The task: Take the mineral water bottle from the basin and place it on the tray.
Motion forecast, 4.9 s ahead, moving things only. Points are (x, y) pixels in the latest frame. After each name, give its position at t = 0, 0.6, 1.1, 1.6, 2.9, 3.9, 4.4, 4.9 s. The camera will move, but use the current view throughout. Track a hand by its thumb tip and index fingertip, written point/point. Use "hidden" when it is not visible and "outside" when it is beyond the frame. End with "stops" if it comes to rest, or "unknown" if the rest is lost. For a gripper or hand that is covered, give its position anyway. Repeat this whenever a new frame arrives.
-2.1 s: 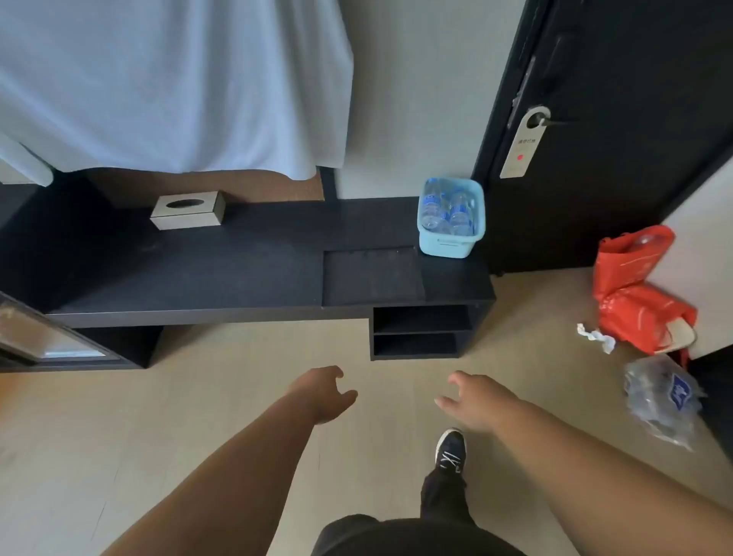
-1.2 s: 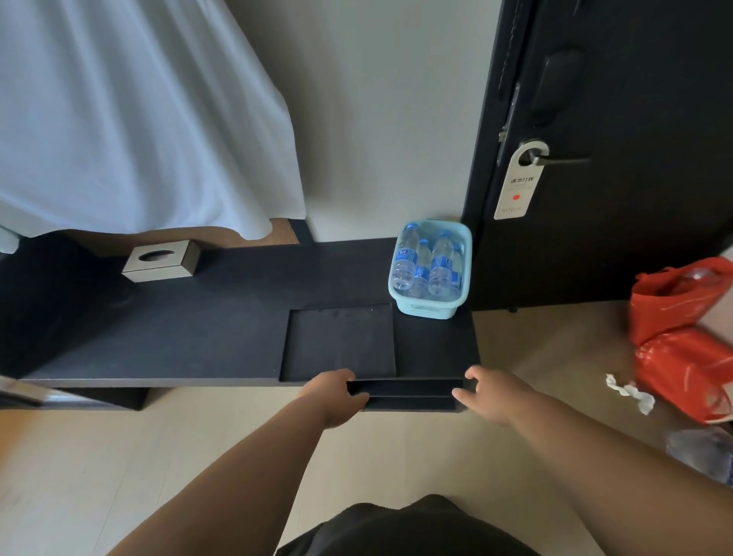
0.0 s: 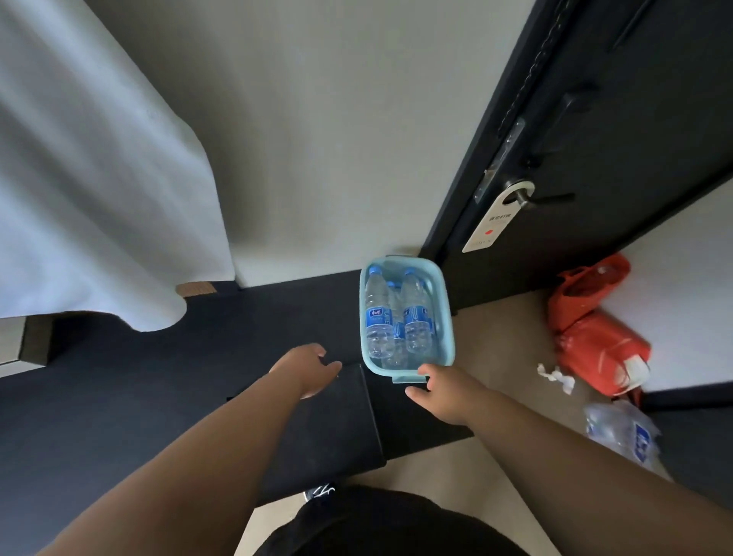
water bottle with blue cap: (378, 313) (378, 313) (378, 313) (377, 307) (351, 338) (235, 448) (239, 438) (243, 436)
water bottle with blue cap: (417, 315) (417, 315) (417, 315) (413, 308) (412, 322) (300, 405) (277, 429) (273, 428)
left hand: (338, 361)/(322, 353) (364, 331)/(344, 329) (389, 314)/(368, 319) (394, 311)/(364, 312) (363, 335)/(337, 341) (248, 443)/(219, 455) (251, 436)/(224, 444) (254, 435)/(230, 439)
right hand: (407, 386)/(420, 375) (415, 349)/(423, 339) (414, 315)/(427, 304) (406, 312)/(423, 309) (402, 330)/(421, 324) (287, 411)/(309, 405) (264, 439)/(288, 429) (265, 435)/(286, 431)

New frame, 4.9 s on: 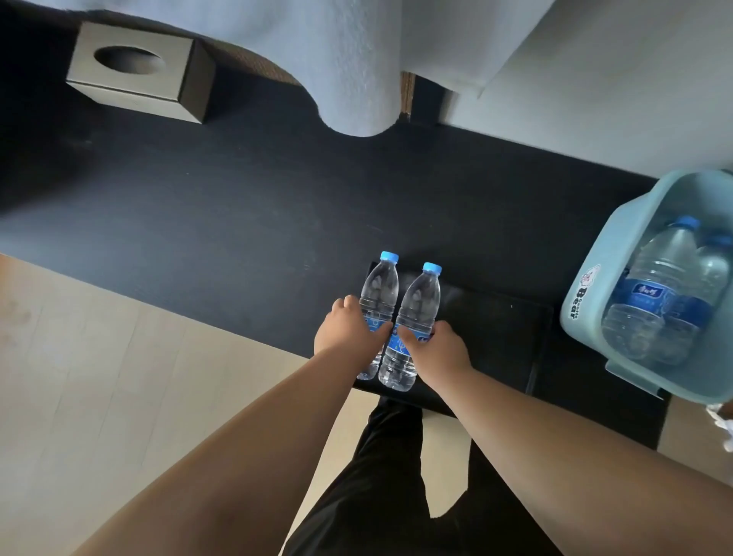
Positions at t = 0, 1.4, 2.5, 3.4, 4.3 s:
water bottle with blue cap: (412, 327) (418, 311) stops
water bottle with blue cap: (651, 291) (651, 291) (653, 273) (658, 278) outside
water bottle with blue cap: (693, 303) (693, 303) (685, 285) (680, 291) (727, 307)
left hand: (389, 321)/(359, 307) (686, 304)/(648, 287) (670, 297)/(606, 260) (654, 295)/(605, 259) (718, 301)/(661, 275)
right hand: (400, 328)/(422, 334) outside (645, 307)/(708, 291) (659, 287)/(697, 297) (701, 304)/outside

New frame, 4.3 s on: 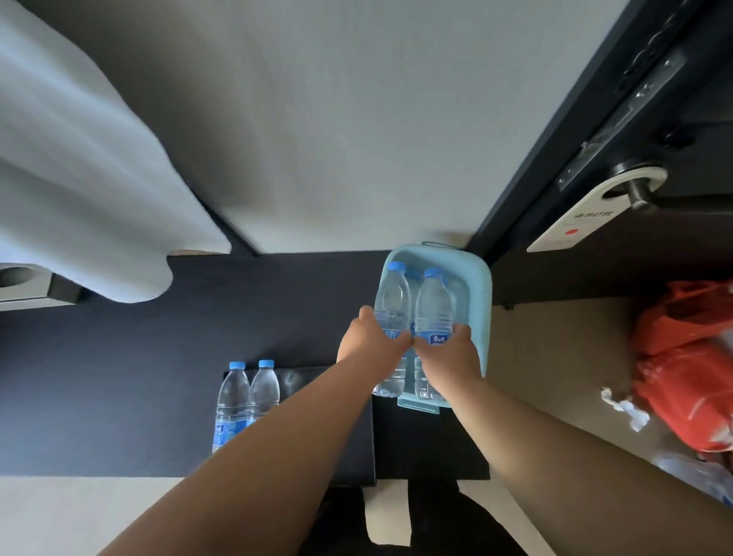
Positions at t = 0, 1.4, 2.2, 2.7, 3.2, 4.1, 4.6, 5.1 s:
water bottle with blue cap: (392, 329) (290, 418) (294, 414) (286, 396) stops
water bottle with blue cap: (432, 334) (325, 412) (326, 414) (319, 393) stops
water bottle with blue cap: (400, 313) (400, 313) (400, 313) (400, 313) (400, 313) (409, 316) (412, 312) (415, 319)
water bottle with blue cap: (432, 320) (432, 320) (432, 320) (432, 320) (432, 320) (433, 322) (438, 328) (443, 333)
left hand: (409, 334)/(379, 327) (303, 419)/(271, 413) (298, 413)/(272, 409) (276, 416)/(267, 410) (344, 348)/(337, 337) (414, 332)/(405, 322) (419, 318)/(403, 324) (418, 324)/(398, 330)
right hand: (413, 337)/(438, 330) (310, 418)/(332, 408) (316, 415)/(332, 410) (320, 417)/(337, 402) (395, 355)/(404, 346) (424, 330)/(445, 325) (426, 321)/(446, 324) (430, 325)/(454, 327)

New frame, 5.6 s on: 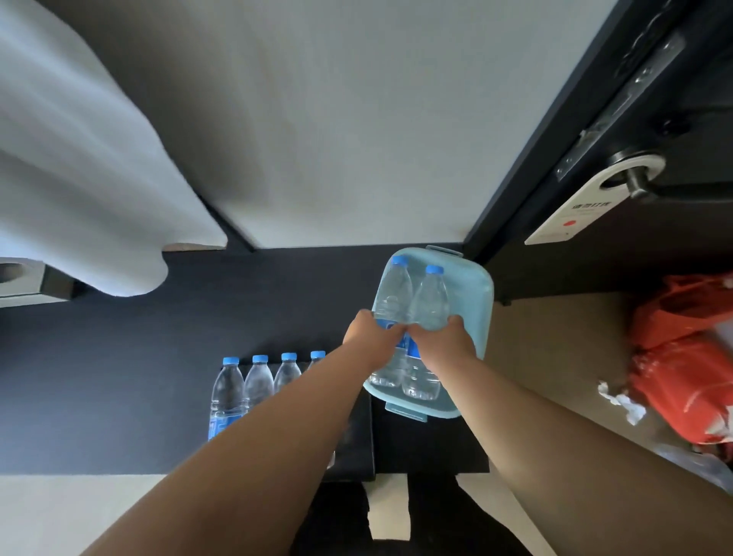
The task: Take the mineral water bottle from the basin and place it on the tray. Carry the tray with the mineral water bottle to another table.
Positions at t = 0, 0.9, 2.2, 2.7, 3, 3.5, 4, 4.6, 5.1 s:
light blue plastic basin: (431, 331) (431, 331) (431, 331) (431, 331) (433, 326) (431, 302) stops
water bottle with blue cap: (391, 322) (281, 410) (300, 406) stops
water bottle with blue cap: (427, 332) (322, 410) (356, 413) stops
left hand: (402, 324)/(381, 325) (289, 409)/(267, 400) (278, 430)/(266, 409) (319, 404)/(308, 395) (376, 387)/(372, 380) (397, 367)/(383, 355) (361, 380)/(355, 374) (230, 431)/(235, 411) (202, 479)/(201, 466)
right hand: (410, 323)/(442, 320) (305, 406)/(338, 400) (366, 426)/(379, 414) (483, 389)/(493, 389) (480, 390)/(481, 387) (484, 348)/(490, 327) (466, 365)/(489, 361) (384, 419)/(418, 402) (330, 430)/(350, 411)

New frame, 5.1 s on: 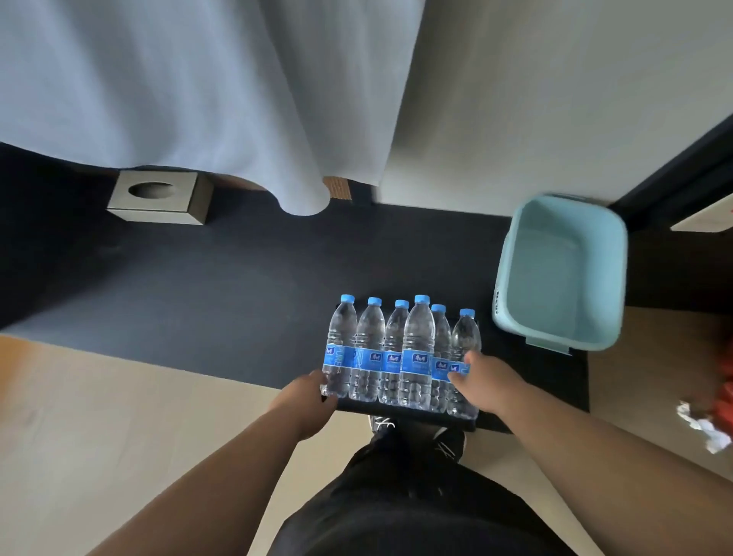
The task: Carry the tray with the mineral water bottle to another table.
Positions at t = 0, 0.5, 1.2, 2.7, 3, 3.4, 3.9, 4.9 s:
black rectangular tray: (401, 367) (401, 367) (401, 367) (400, 364) (396, 357) (400, 336) (378, 362) (137, 492)
water bottle with blue cap: (339, 347) (339, 347) (339, 347) (333, 347) (321, 334) (314, 312) (281, 364) (54, 541)
water bottle with blue cap: (368, 350) (368, 350) (368, 350) (365, 351) (357, 339) (355, 316) (325, 355) (86, 509)
water bottle with blue cap: (393, 352) (393, 352) (393, 352) (392, 353) (387, 342) (392, 318) (363, 345) (115, 479)
water bottle with blue cap: (439, 358) (439, 358) (439, 358) (440, 359) (440, 348) (453, 321) (427, 330) (153, 442)
water bottle with blue cap: (418, 352) (418, 352) (418, 352) (420, 355) (416, 340) (425, 310) (395, 323) (128, 444)
water bottle with blue cap: (464, 363) (464, 363) (464, 363) (468, 364) (472, 354) (488, 325) (465, 324) (176, 422)
left hand: (335, 389)/(328, 380) (349, 392)/(337, 384) (348, 347)/(327, 356) (358, 340)/(321, 346) (346, 328)/(308, 336) (345, 306)/(309, 319) (306, 354)/(287, 376) (31, 542)/outside
right hand: (452, 371)/(466, 360) (480, 392)/(496, 371) (450, 363)/(476, 372) (451, 341)/(475, 359) (452, 332)/(476, 348) (464, 300)/(485, 309) (433, 300)/(458, 305) (147, 408)/(206, 380)

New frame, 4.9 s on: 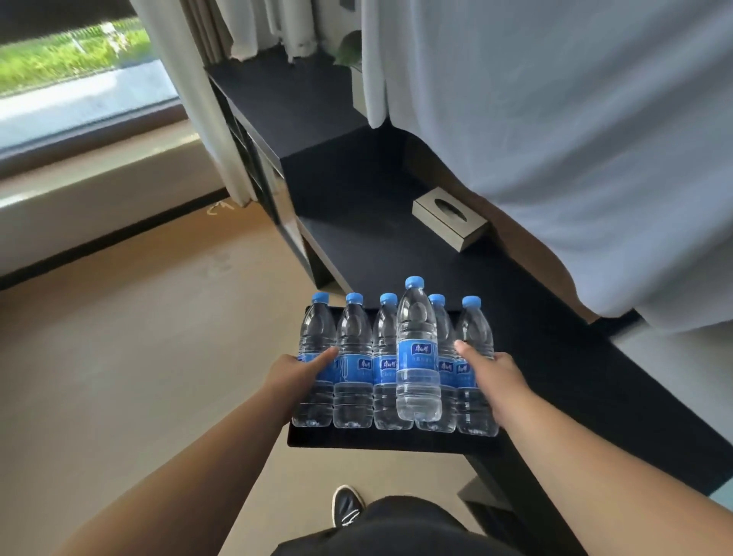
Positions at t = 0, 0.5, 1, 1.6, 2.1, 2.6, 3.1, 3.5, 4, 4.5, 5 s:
black rectangular tray: (395, 381) (309, 352) (294, 307) (282, 264) (219, 237) (162, 216) (173, 169) (175, 139) (169, 118) (194, 97) (242, 100)
water bottle with blue cap: (316, 360) (232, 354) (222, 323) (215, 288) (160, 262) (101, 239) (119, 189) (127, 157) (127, 124) (167, 87) (222, 83)
water bottle with blue cap: (354, 361) (266, 345) (253, 308) (244, 269) (185, 242) (127, 220) (141, 172) (146, 142) (145, 114) (178, 85) (231, 84)
water bottle with blue cap: (387, 361) (298, 337) (281, 295) (269, 254) (206, 228) (149, 206) (160, 161) (164, 132) (162, 108) (192, 86) (242, 89)
water bottle with blue cap: (442, 363) (345, 326) (321, 275) (302, 232) (235, 205) (178, 186) (184, 143) (187, 115) (185, 98) (212, 88) (260, 97)
water bottle with blue cap: (417, 350) (323, 319) (300, 275) (282, 233) (219, 208) (162, 189) (170, 146) (174, 118) (175, 99) (206, 83) (257, 90)
water bottle with blue cap: (474, 366) (371, 320) (344, 265) (321, 220) (252, 193) (194, 175) (199, 132) (200, 106) (198, 92) (222, 87) (268, 99)
left hand: (340, 352)/(321, 372) (246, 338)/(238, 362) (234, 300)/(228, 328) (226, 260)/(225, 286) (164, 234)/(166, 260) (105, 212)/(108, 236) (123, 164)/(125, 186) (127, 126)/(131, 155) (129, 101)/(126, 120) (169, 73)/(165, 87) (225, 74)/(221, 87)
right hand: (452, 341)/(471, 355) (350, 301)/(381, 312) (324, 257)/(349, 267) (302, 213)/(327, 226) (238, 190)/(263, 203) (179, 170)/(206, 186) (184, 130)/(212, 143) (190, 105)/(212, 119) (191, 91)/(211, 106) (218, 76)/(234, 100) (267, 85)/(277, 108)

